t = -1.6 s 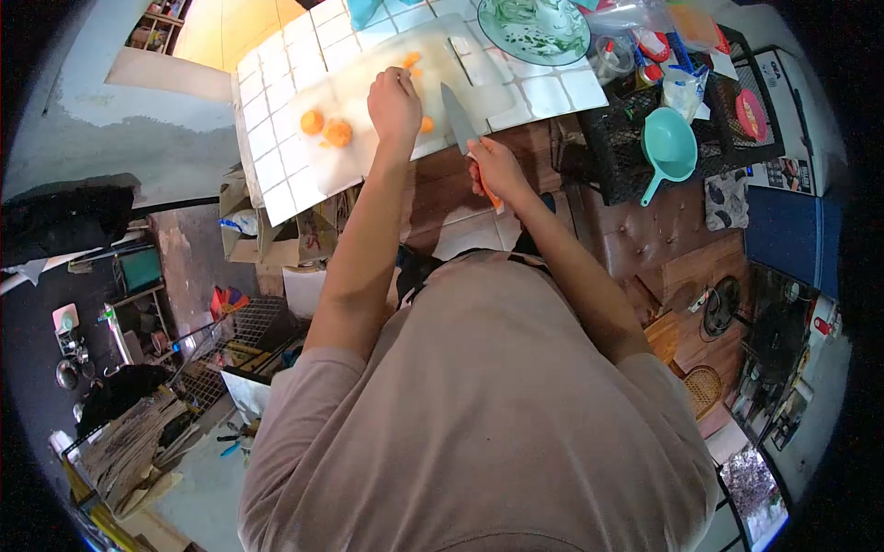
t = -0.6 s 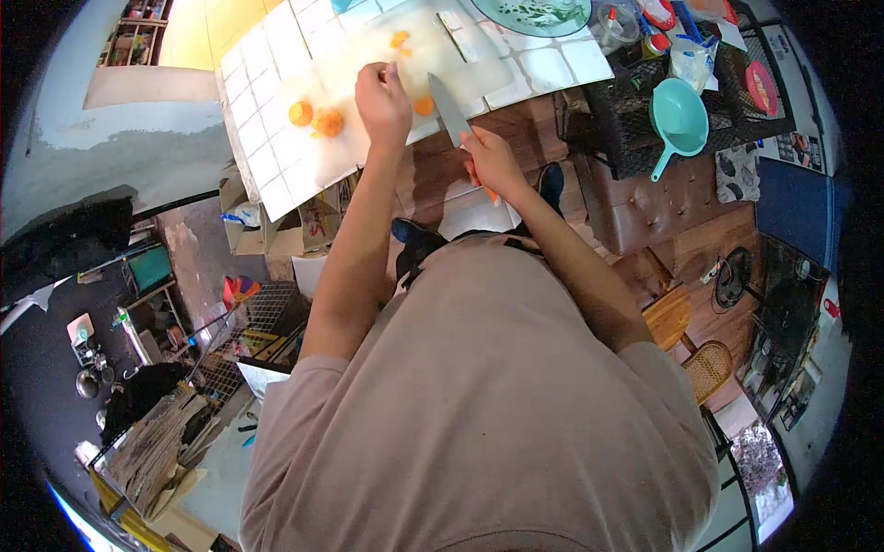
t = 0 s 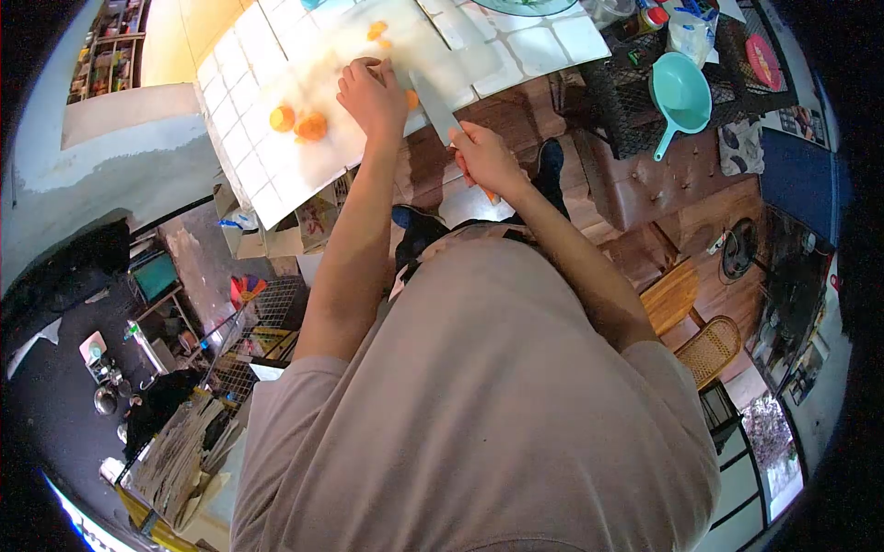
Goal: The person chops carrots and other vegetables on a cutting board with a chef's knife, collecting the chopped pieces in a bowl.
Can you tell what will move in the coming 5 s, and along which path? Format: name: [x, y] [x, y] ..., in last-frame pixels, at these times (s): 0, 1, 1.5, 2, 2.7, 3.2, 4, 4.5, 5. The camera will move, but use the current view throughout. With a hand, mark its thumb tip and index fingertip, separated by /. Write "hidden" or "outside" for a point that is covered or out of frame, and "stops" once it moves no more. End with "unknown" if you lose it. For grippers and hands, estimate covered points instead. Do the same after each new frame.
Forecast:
chef's knife with orange and white handle: [450, 132] [449, 136] [447, 135] [448, 135] [441, 128] [434, 125] [424, 87] [393, 52] [470, 69]
small carrot chunk: [410, 99] [415, 100] [413, 98] [415, 99] [414, 98] [412, 97] [376, 99] stops
left hand: [390, 64]/[376, 64] [387, 71]/[381, 59] [386, 73]/[380, 58] [385, 74]/[380, 56] [392, 81]/[381, 56] [386, 77]/[382, 57] [346, 66]/[354, 68] [359, 58]/[361, 33] [357, 37]/[353, 26]
right hand: [451, 130]/[451, 151] [448, 131]/[451, 151] [449, 134]/[450, 155] [449, 134]/[450, 150] [442, 126]/[446, 144] [433, 122]/[441, 138] [420, 86]/[437, 98] [428, 71]/[402, 32] [488, 90]/[481, 60]

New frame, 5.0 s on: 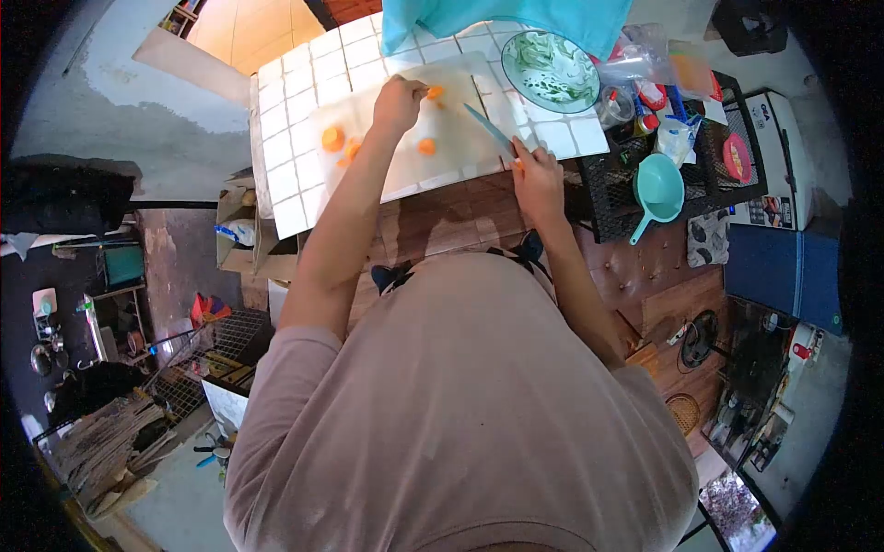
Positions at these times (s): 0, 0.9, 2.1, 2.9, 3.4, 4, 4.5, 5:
chef's knife with orange and white handle: [506, 144] [486, 141] [481, 129] [488, 186] [480, 186] [492, 179] [503, 173] [544, 154]
small carrot chunk: [427, 146] [427, 135] [434, 144] [441, 153] [448, 155] [447, 156] [439, 143] [441, 144]
left hand: [421, 93]/[420, 82] [426, 138]/[426, 134] [430, 153]/[430, 148] [435, 158]/[436, 144] [441, 159]/[440, 148] [429, 142]/[427, 135] [451, 154]/[447, 137] [537, 155]/[529, 146]
right hand: [516, 163]/[516, 138] [490, 139]/[483, 160] [453, 146]/[461, 130] [488, 182]/[485, 197] [482, 179]/[479, 196] [492, 178]/[490, 191] [502, 178]/[499, 182] [557, 165]/[554, 162]

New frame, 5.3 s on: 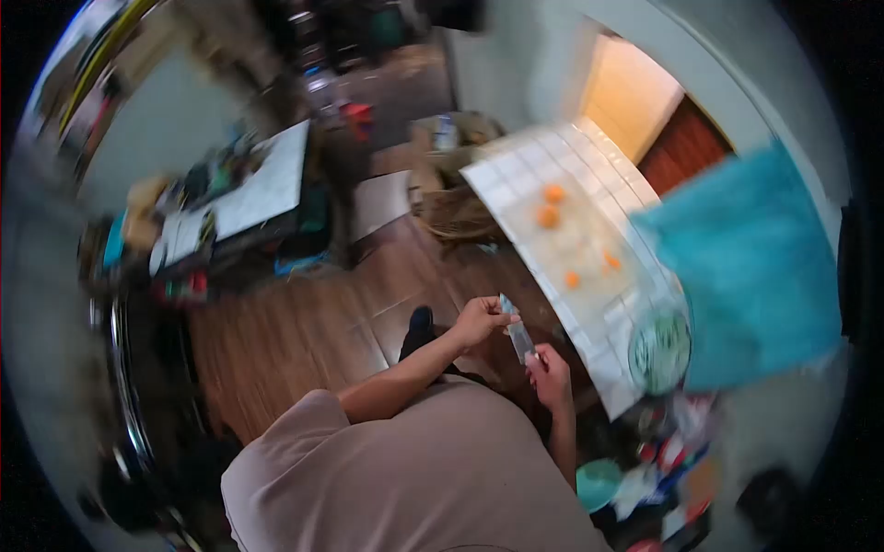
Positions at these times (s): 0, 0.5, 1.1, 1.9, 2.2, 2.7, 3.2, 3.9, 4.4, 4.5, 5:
chef's knife with orange and white handle: [522, 344] [328, 293] [244, 242] [215, 200] [199, 152] [170, 160] [147, 189] [138, 209] [147, 205] [157, 203] [199, 153]
black-handled knife: hidden [235, 134] [235, 134] [236, 113] [242, 93] [206, 136] [177, 178] [171, 192] [186, 186] [205, 177] [257, 116]
left hand: [516, 318]/[515, 314] [272, 314]/[284, 315] [247, 255]/[253, 256] [230, 195]/[227, 202] [215, 143]/[213, 149] [193, 146]/[186, 154] [167, 175]/[162, 187] [157, 197]/[153, 208] [166, 194]/[162, 204] [176, 196]/[172, 202] [197, 151]/[197, 155]
right hand: [528, 356]/[529, 359] [329, 296]/[331, 298] [261, 205]/[263, 205] [236, 106]/[239, 104] [255, 75]/[259, 76] [228, 121]/[231, 121] [191, 175]/[190, 184] [185, 193]/[185, 190] [197, 185]/[198, 180] [215, 177]/[217, 172] [262, 130]/[267, 128]

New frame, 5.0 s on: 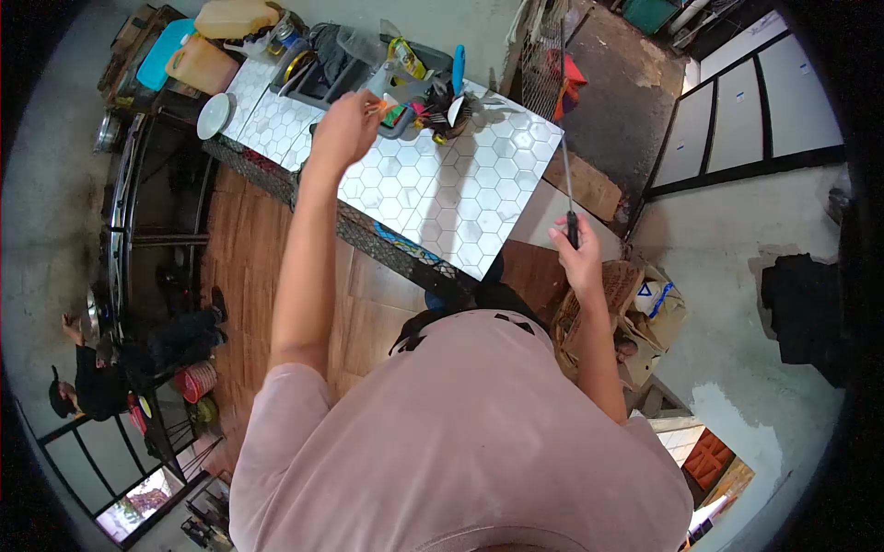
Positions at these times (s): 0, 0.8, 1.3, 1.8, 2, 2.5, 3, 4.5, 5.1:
black-handled knife: [569, 196] [586, 366] [544, 532] outside outside outside [572, 547] stops
left hand: [383, 103]/[375, 101] [492, 179]/[490, 171] [580, 454]/[575, 452] [586, 517]/[591, 514] [587, 516]/[590, 514] [599, 517]/[601, 515] stops
right hand: [552, 228]/[558, 223] [552, 346]/[562, 337] [522, 490]/[529, 488] [531, 535]/[523, 529] [553, 530]/[545, 525] [563, 521]/[558, 516] [568, 516]/[563, 509] stops

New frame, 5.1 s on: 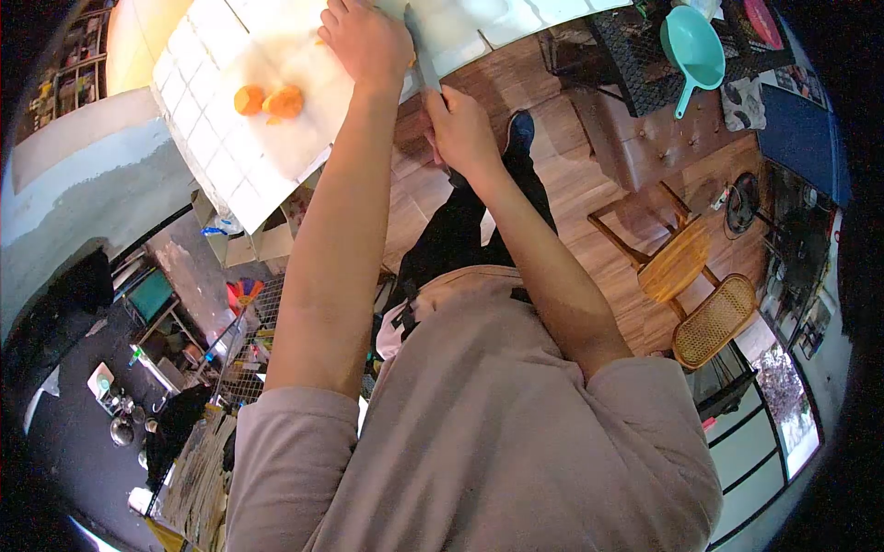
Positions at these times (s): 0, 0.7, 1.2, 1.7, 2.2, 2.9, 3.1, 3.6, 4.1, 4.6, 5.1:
black-handled knife: [432, 88] [431, 97] [426, 83] [427, 87] [429, 90] [426, 87] [423, 84] [415, 91] [413, 92] [412, 86] [404, 86]
small carrot chunk: [410, 61] [407, 55] [404, 51] [404, 50] [404, 51] [402, 49] [402, 49] [401, 49] [401, 49] [396, 49] [380, 52]
left hand: [375, 11]/outside [372, 11]/outside [355, 8]/[344, 1] [369, 23]/[355, 0] [382, 28]/outside [385, 36]/outside [388, 38]/[352, 1] [359, 17]/outside [366, 20]/outside [366, 16]/outside [361, 66]/[359, 53]
right hand: [426, 91]/[430, 113] [423, 101]/[429, 124] [418, 86]/[422, 106] [421, 94]/[424, 113] [421, 94]/[425, 121] [418, 96]/[424, 121] [415, 89]/[421, 112] [411, 94]/[417, 113] [413, 95]/[421, 121] [406, 97]/[418, 113] [403, 88]/[414, 113]

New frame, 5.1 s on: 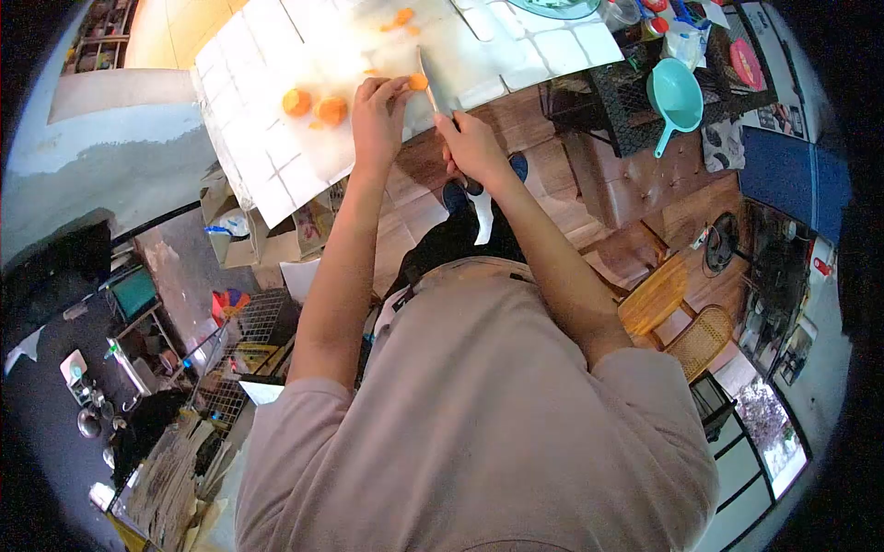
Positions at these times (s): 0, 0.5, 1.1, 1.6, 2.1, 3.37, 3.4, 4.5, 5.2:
black-handled knife: [438, 113] [438, 115] [420, 109] [467, 99] [560, 87] outside outside outside [391, 14]
thin round carrot slice: [421, 81] [419, 81] [397, 72] [397, 72] [418, 19] outside outside hidden outside
thin carrot slice: [405, 17] [405, 17] [405, 17] [405, 17] [405, 17] [405, 17] [402, 17] hidden outside
left hand: [405, 91]/[405, 80] [408, 89]/[406, 81] [377, 89]/[371, 74] [419, 92]/[405, 73] [398, 36]/[398, 33] [389, 28]/[375, 14] [396, 26]/[383, 11] [377, 41]/[372, 31] [382, 41]/[377, 42]
right hand: [438, 115]/[442, 137] [437, 123]/[439, 147] [423, 116]/[432, 133] [467, 97]/[477, 124] [562, 84]/[575, 111] outside outside outside [416, 33]/[418, 16]

